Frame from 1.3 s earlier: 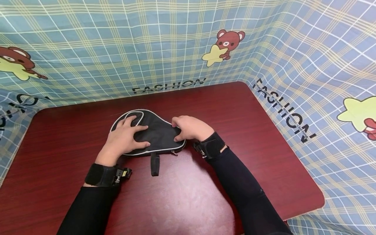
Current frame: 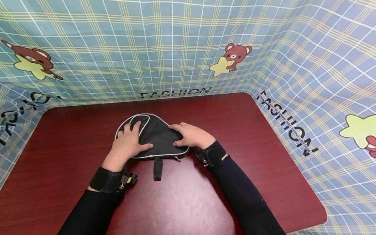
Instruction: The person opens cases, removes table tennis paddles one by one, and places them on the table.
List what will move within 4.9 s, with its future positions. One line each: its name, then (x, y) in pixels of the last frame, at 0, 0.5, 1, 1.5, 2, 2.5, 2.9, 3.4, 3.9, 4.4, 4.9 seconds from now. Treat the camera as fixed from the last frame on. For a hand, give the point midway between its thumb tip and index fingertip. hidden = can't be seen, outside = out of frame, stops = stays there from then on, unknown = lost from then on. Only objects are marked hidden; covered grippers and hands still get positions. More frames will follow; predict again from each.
left hand: (144, 133) (146, 132) (147, 131) (149, 130) (149, 130) (150, 130) (151, 129) (152, 130) (153, 133) (156, 138) (156, 138)

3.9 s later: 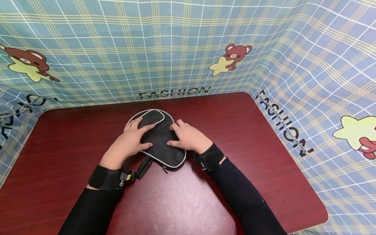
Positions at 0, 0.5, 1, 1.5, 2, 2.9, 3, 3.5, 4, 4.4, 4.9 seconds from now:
black paddle case with white piping: (157, 136) (158, 136) (159, 136) (160, 137) (161, 137) (162, 138) (162, 138) (162, 138) (163, 139) (164, 141) (161, 137)
left hand: (152, 134) (155, 139) (155, 140) (156, 139) (157, 139) (158, 139) (158, 139) (158, 139) (158, 139) (161, 141) (168, 148)
right hand: (169, 137) (166, 138) (166, 139) (166, 141) (166, 142) (166, 144) (167, 144) (167, 145) (170, 142) (174, 141) (176, 140)

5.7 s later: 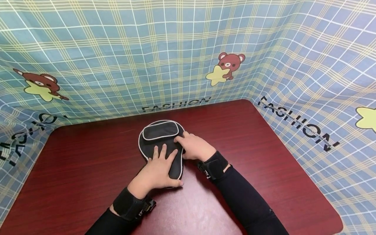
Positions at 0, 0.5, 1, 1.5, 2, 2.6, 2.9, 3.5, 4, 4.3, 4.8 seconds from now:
black paddle case with white piping: (162, 147) (162, 146) (162, 146) (161, 147) (161, 146) (158, 144) (158, 144) (156, 143) (152, 146) (147, 151) (141, 153)
left hand: (180, 166) (184, 169) (185, 170) (182, 168) (179, 167) (168, 162) (168, 157) (161, 152) (152, 152) (145, 148) (129, 144)
right hand: (178, 149) (183, 141) stops

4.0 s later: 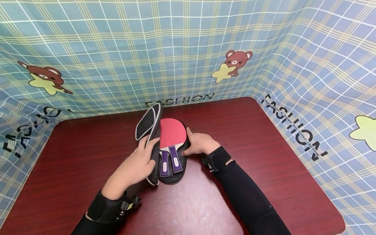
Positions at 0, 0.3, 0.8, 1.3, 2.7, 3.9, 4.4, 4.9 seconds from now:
black paddle case with white piping: (154, 142) (150, 147) (144, 149) (142, 150) (140, 154) stops
left hand: (155, 148) (148, 145) (132, 140) (114, 137) (120, 146) (145, 152) unknown
right hand: (184, 140) (184, 140) (184, 140) (184, 140) (184, 140) (170, 142) (169, 149) (174, 151)

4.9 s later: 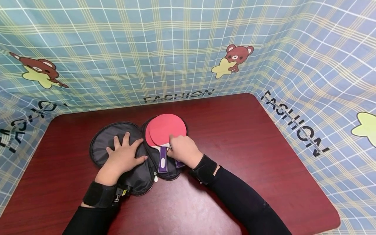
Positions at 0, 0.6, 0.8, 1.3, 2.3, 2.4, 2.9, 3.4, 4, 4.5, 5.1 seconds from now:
red table tennis paddle with purple handle: (169, 132) (174, 125) (177, 123) (189, 117) (218, 111) (222, 111) (225, 112) stops
right hand: (173, 148) (179, 140) (182, 137) (194, 131) (221, 120) (224, 120) (229, 119) (229, 120) (201, 122) (171, 138) (159, 150)

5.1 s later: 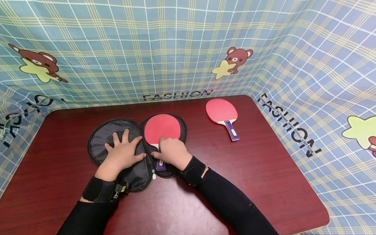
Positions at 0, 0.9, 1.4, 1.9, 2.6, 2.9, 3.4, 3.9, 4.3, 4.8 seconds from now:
red table tennis paddle with purple handle: (162, 133) (162, 132) (164, 128) (178, 119) (191, 116) (194, 115) (199, 114) stops
right hand: (158, 148) (166, 148) (170, 143) (180, 132) (191, 126) (194, 125) (199, 122) (200, 122) (201, 123) (187, 125)

